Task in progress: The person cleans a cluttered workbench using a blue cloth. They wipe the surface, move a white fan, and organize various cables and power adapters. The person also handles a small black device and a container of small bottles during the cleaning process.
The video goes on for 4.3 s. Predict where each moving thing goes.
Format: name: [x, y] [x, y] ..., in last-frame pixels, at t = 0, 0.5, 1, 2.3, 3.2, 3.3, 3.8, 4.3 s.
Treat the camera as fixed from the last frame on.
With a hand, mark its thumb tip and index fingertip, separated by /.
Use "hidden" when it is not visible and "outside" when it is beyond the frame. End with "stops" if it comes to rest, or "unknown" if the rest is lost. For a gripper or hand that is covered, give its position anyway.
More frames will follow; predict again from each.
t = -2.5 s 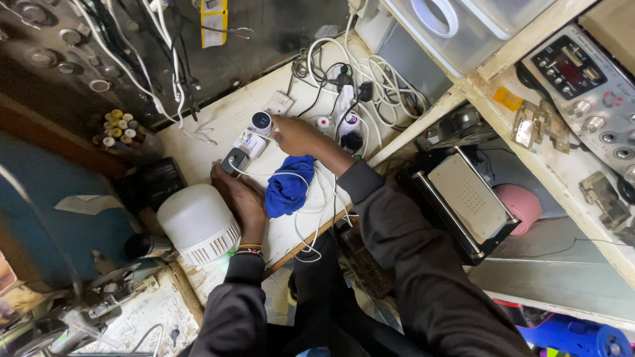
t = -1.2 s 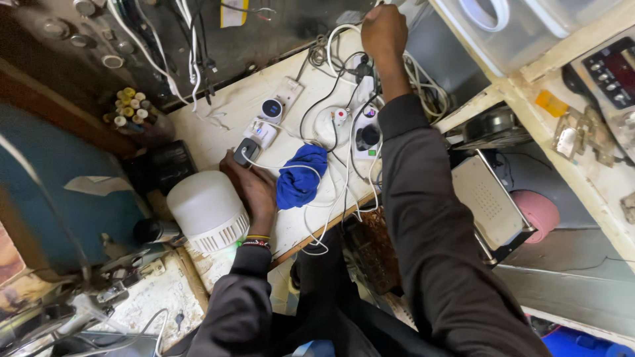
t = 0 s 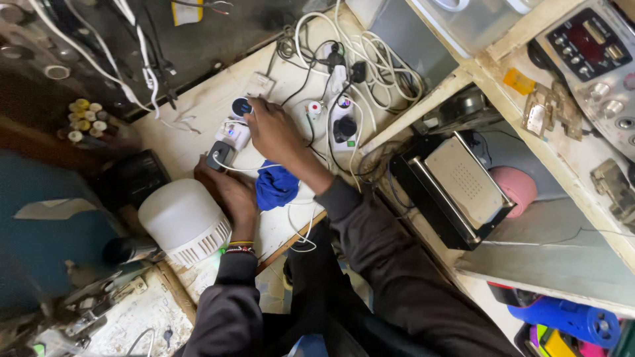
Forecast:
white power strip with plugged-in chargers: [238, 121] [240, 125] [236, 125] [235, 124] [231, 124] [234, 119] [217, 82] [210, 88]
thin white charging cable: [328, 129] [330, 122] [328, 138] [328, 152] hidden hidden hidden hidden
left hand: [235, 182]/[202, 162] [213, 177]/[209, 167] [206, 173]/[207, 167] [216, 177]/[206, 165] [200, 174]/[193, 165] [200, 174]/[193, 166] [220, 178]/[213, 164] [219, 177]/[217, 169]
right hand: [246, 122]/[248, 109] [365, 31]/[379, 19] [355, 61]/[374, 58] [346, 63]/[346, 68] [255, 101]/[243, 98] [260, 93]/[246, 88] [245, 59]/[240, 56] [242, 72]/[223, 58]

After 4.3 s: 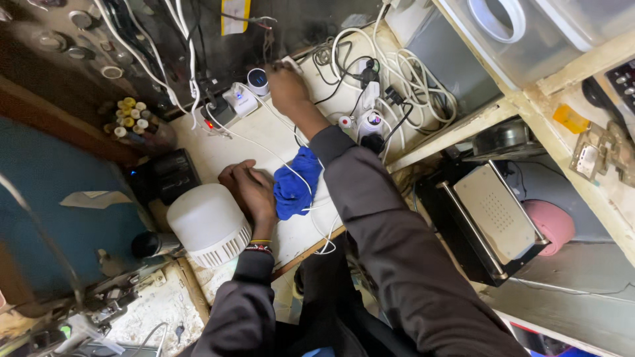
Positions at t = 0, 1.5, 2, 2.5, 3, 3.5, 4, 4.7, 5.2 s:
white power strip with plugged-in chargers: [248, 95] [263, 110] [263, 110] [263, 110] [263, 110] [263, 110] [241, 141] [241, 158] [233, 177]
blue cloth: [297, 183] [335, 247] [359, 285] [358, 270] [363, 226] [348, 94] [334, 63] [348, 90] [337, 136]
tangled dark grey cord: [323, 55] [323, 55] [323, 55] [328, 54] [319, 60] [310, 67] [341, 27] [338, 55] [337, 89]
left hand: [245, 180]/[245, 171] [295, 217]/[300, 202] [319, 102]/[324, 88] [342, 73]/[328, 39] [318, 74]/[326, 51] [313, 92]/[318, 49] [341, 109]/[327, 72] [335, 112]/[335, 117] [342, 105]/[346, 117]
right hand: [279, 80]/[263, 67] [367, 254]/[351, 240] [390, 307]/[361, 263] [388, 283]/[354, 245] [392, 241]/[368, 214] [356, 92]/[358, 81] [339, 32]/[350, 49] [357, 66]/[358, 70] [297, 132]/[319, 98]

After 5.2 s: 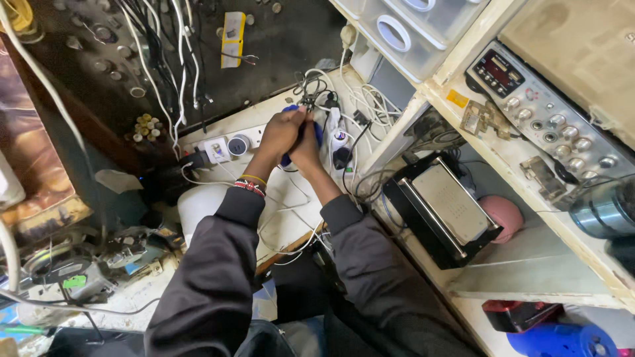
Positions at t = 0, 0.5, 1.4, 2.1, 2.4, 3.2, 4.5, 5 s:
white power strip with plugged-in chargers: [226, 148] [231, 154] [238, 162] [237, 171] stops
blue cloth: [310, 137] [320, 125] [335, 78] [336, 191] [312, 205] [314, 199] stops
tangled dark grey cord: [306, 96] [300, 98] [285, 102] [285, 115] [297, 126] [276, 114] stops
left hand: [310, 107]/[315, 119] [293, 128]/[298, 138] [286, 199]/[286, 207] [309, 199]/[297, 196] [275, 218]/[292, 207] [264, 120]/[272, 129] [271, 117]/[272, 124] [274, 120]/[271, 118]
right hand: [276, 129]/[293, 105] [326, 113]/[316, 115] [325, 61]/[333, 59] [331, 190]/[336, 188] [305, 177]/[299, 180] [324, 131]/[329, 122] [319, 142]/[330, 137] [315, 143]/[326, 136]

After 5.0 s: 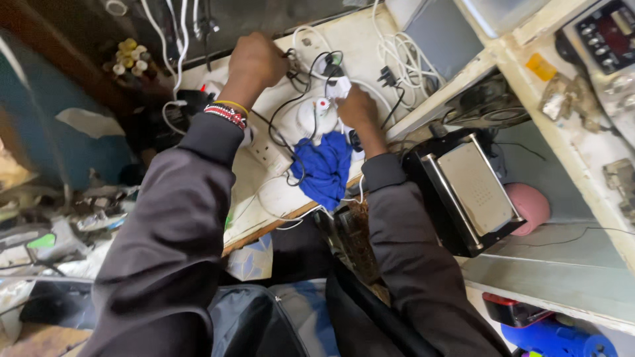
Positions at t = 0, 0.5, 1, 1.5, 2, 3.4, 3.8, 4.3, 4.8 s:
tangled dark grey cord: [292, 65] [276, 66] [287, 106] [271, 120] [257, 120] [262, 226] [254, 210] [269, 163] [242, 259]
left hand: [289, 67]/[284, 64] [239, 61]/[253, 60] [160, 164]/[171, 146] [183, 251]/[181, 207] [259, 249]/[264, 224] [230, 333]/[263, 308] outside/[325, 332] [270, 337]/[282, 307] [232, 277]/[233, 254]
right hand: [333, 101]/[346, 93] [331, 102]/[345, 95] [337, 99]/[350, 91] [322, 105]/[340, 93] [308, 95]/[312, 74] [228, 181]/[243, 174] [249, 180]/[247, 157] [258, 126]/[252, 117] [253, 257]/[233, 241]

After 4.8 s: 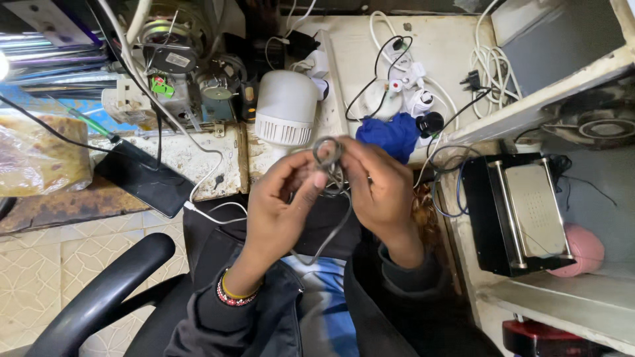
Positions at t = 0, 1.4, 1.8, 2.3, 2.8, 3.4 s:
tangled dark grey cord: [330, 167] [312, 182] [315, 186] [324, 178] [338, 162] [391, 125]
left hand: [314, 181]/[318, 165] [291, 179]/[303, 176] [329, 209]/[298, 190] [313, 187]/[300, 158] [348, 180]/[338, 178] [413, 58]/[379, 75]
right hand: [347, 163]/[333, 144] [351, 198]/[339, 182] [344, 200]/[339, 186] [356, 191]/[347, 184] [329, 212]/[352, 192] [409, 198]/[398, 199]

